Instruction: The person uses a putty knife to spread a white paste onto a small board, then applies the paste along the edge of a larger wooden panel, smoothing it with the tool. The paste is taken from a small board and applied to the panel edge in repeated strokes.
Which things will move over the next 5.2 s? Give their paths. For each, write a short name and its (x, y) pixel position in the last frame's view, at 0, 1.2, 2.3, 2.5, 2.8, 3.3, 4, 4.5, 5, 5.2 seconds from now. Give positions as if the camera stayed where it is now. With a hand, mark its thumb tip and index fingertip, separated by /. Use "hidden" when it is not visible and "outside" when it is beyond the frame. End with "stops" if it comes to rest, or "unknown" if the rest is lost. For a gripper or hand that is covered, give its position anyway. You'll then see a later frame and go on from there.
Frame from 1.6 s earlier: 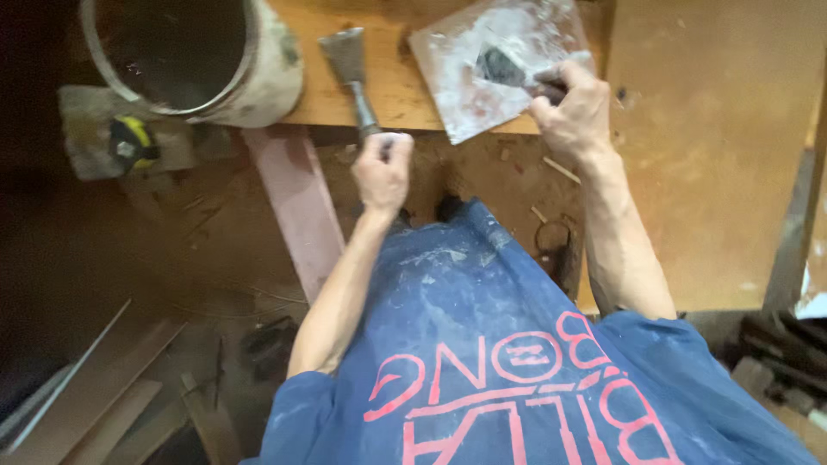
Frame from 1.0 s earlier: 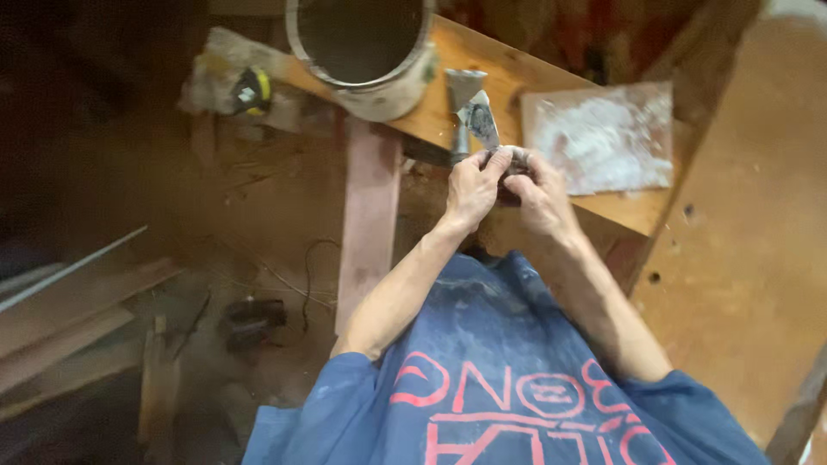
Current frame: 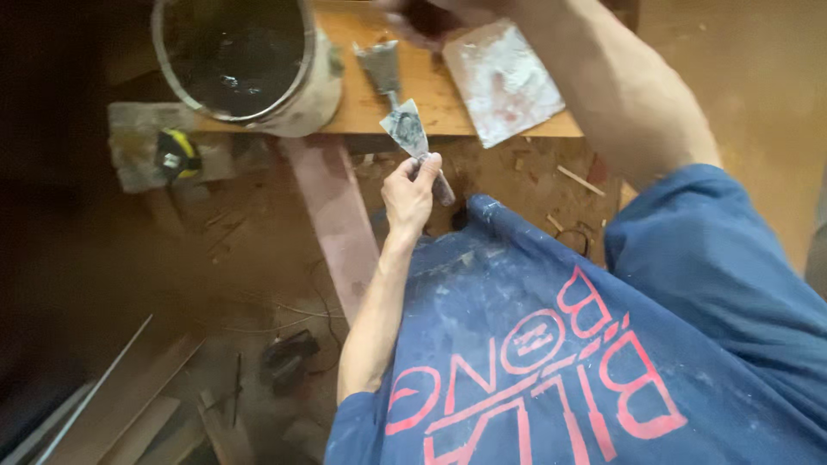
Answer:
paste-coated putty knife with dark handle: (420, 151) (522, 115) (528, 99) (529, 91) (532, 87) (533, 86) (535, 79) (535, 67) (544, 69) (556, 57)
small paste-covered mixing board: (504, 80) (504, 80) (520, 64) (515, 65) (520, 62) stops
left hand: (436, 155)/(434, 169) (527, 140)/(519, 135) (491, 151)/(464, 102) (488, 153)/(463, 108) (486, 149)/(465, 108) (487, 154)/(466, 112) (483, 152)/(466, 103) (479, 151)/(464, 106) (476, 146)/(466, 108) (473, 144)/(465, 103)
right hand: (394, 6)/(411, 40) (526, 120)/(523, 111) (547, 112)/(532, 101) (547, 112)/(533, 99) (553, 103)/(540, 91) (542, 106)/(532, 95) (557, 94)/(542, 83) (552, 85)/(534, 74) (558, 77)/(557, 78) (564, 73)/(549, 68)

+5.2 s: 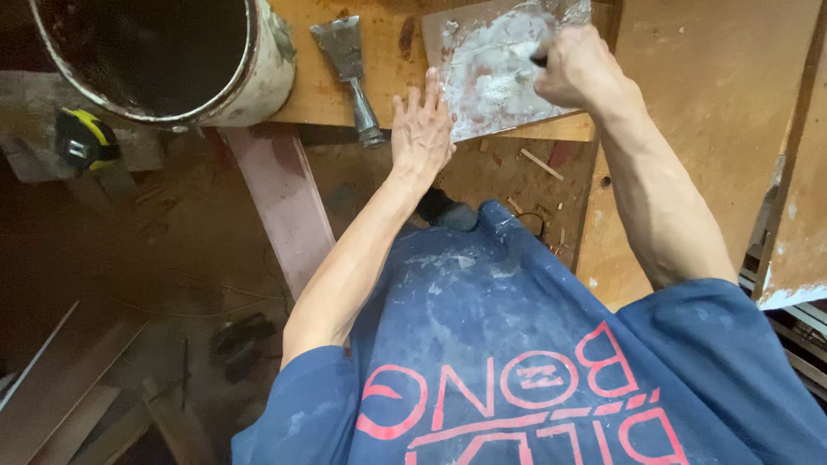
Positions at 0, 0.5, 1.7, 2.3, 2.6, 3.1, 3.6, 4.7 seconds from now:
paste-coated putty knife with dark handle: (540, 57) (561, 69) (510, 97) (507, 99) (502, 90) (501, 98) (525, 36) (522, 83)
left hand: (446, 145)/(439, 98) (447, 151)/(435, 96) (446, 147)/(436, 87) (436, 127)/(437, 84) (440, 132)/(439, 79) (443, 130)/(441, 79) (437, 134)/(438, 86) (436, 131)/(438, 81)
right hand: (547, 76)/(531, 67) (566, 90)/(556, 70) (528, 115)/(516, 84) (529, 126)/(524, 108) (525, 117)/(508, 78) (509, 113)/(498, 99) (542, 55)/(535, 67) (549, 93)/(531, 86)

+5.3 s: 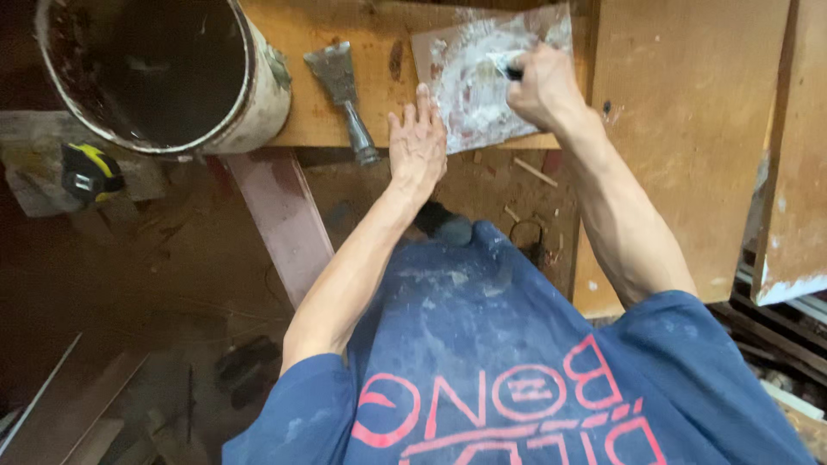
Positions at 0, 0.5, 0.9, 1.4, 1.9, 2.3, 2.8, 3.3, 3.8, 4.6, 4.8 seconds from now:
paste-coated putty knife with dark handle: (516, 70) (515, 35) (463, 101) (502, 102) (531, 85) (528, 101) (505, 98) (479, 109) (526, 165) (501, 166) (496, 175)
small paste-covered mixing board: (495, 79) (494, 77) (497, 73) (499, 80) (498, 78) (502, 78) (496, 78) (498, 79) (503, 82) (491, 107) (491, 111)
left hand: (431, 145)/(432, 97) (431, 143)/(429, 103) (450, 135)/(439, 96) (436, 134)/(432, 94) (433, 148)/(435, 93) (440, 159)/(433, 95) (434, 151)/(429, 101) (434, 151)/(430, 100) (463, 148)/(439, 153) (449, 153)/(433, 172) (450, 152)/(432, 172)
right hand: (520, 88)/(513, 88) (513, 57)/(506, 51) (474, 99)/(479, 102) (520, 129)/(495, 121) (531, 105)/(526, 90) (527, 117)/(526, 112) (494, 120)/(491, 97) (488, 117)/(480, 111) (526, 165)/(533, 144) (490, 180)/(502, 159) (489, 188)/(497, 170)

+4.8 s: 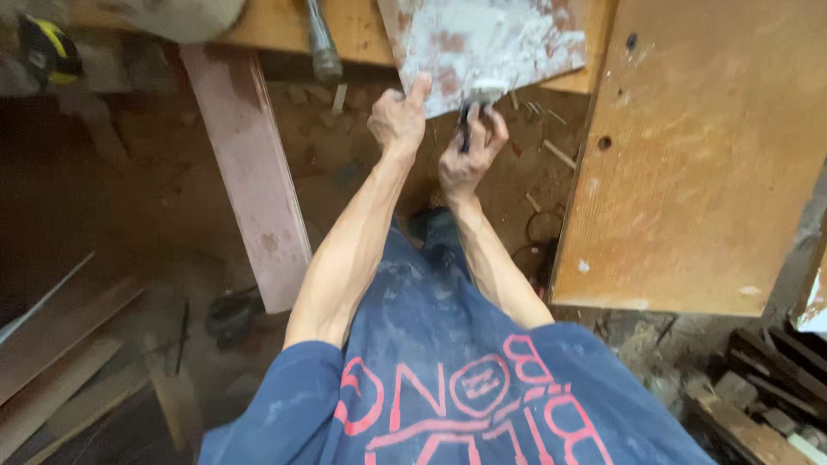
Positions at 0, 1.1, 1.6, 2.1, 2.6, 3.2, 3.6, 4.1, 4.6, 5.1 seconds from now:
paste-coated putty knife with dark handle: (476, 110) (478, 143) (511, 76) (495, 78) (519, 77) (533, 20) (526, 2) outside (522, 50) (527, 76)
small paste-covered mixing board: (482, 32) (488, 23) (488, 24) (487, 25) (481, 2) (469, 10) outside outside outside (485, 9)
left hand: (427, 77)/(410, 105) (424, 51)/(405, 18) unknown
right hand: (467, 127)/(475, 102) (482, 133)/(475, 140) (542, 98)/(502, 80) (520, 92)/(491, 77) (529, 100)/(523, 73) (530, 29)/(529, 30) (503, 30)/(513, 16) (516, 2)/outside (512, 60)/(509, 39) (532, 88)/(526, 86)

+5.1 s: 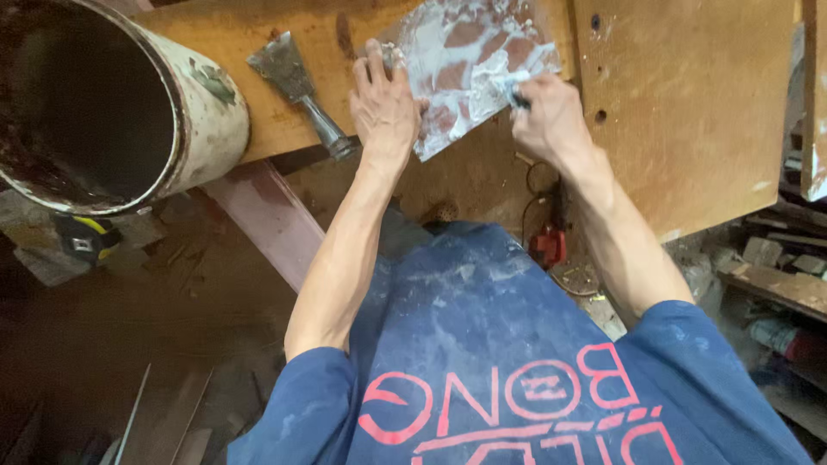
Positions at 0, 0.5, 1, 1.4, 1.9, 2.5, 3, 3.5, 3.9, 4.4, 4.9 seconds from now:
paste-coated putty knife with dark handle: (518, 98) (533, 153) (665, 267) (632, 274) (603, 262) (595, 268) (614, 252) (617, 244) (624, 247) (671, 273) (625, 251)
left hand: (424, 102)/(394, 61) (382, 92)/(365, 114) (588, 182)/(591, 173) (572, 225)/(623, 196) (563, 213)/(618, 194) (558, 213)/(618, 191) (560, 208)/(618, 193) (565, 209)/(624, 195) (573, 223)/(628, 200) (588, 225)/(621, 214) (562, 213)/(567, 213)
right hand: (528, 108)/(520, 106) (537, 163)/(519, 140) (665, 273)/(661, 255) (621, 276)/(643, 263) (591, 263)/(612, 256) (588, 268)/(598, 260) (600, 254)/(624, 253) (613, 246)/(626, 241) (613, 249)/(636, 244) (657, 283)/(681, 272) (640, 249)/(617, 250)

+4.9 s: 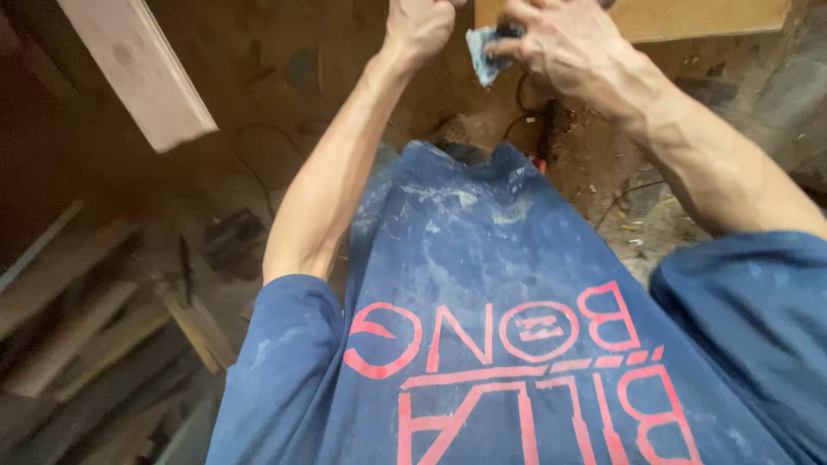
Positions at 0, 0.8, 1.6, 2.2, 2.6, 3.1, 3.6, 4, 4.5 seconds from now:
paste-coated putty knife with dark handle: (498, 46) (625, 36) (670, 32) (558, 81) (561, 72) (576, 74) (542, 84) (500, 86) (475, 92)
left hand: (444, 8)/(453, 12) (452, 10)/(459, 7) outside outside outside outside outside outside outside
right hand: (518, 44)/(487, 44) (646, 62)/(624, 25) (672, 54)/(688, 19) (546, 85)/(573, 77) (549, 80)/(578, 73) (578, 79)/(594, 67) (542, 82)/(549, 77) (497, 80)/(504, 76) (464, 87)/(481, 85)

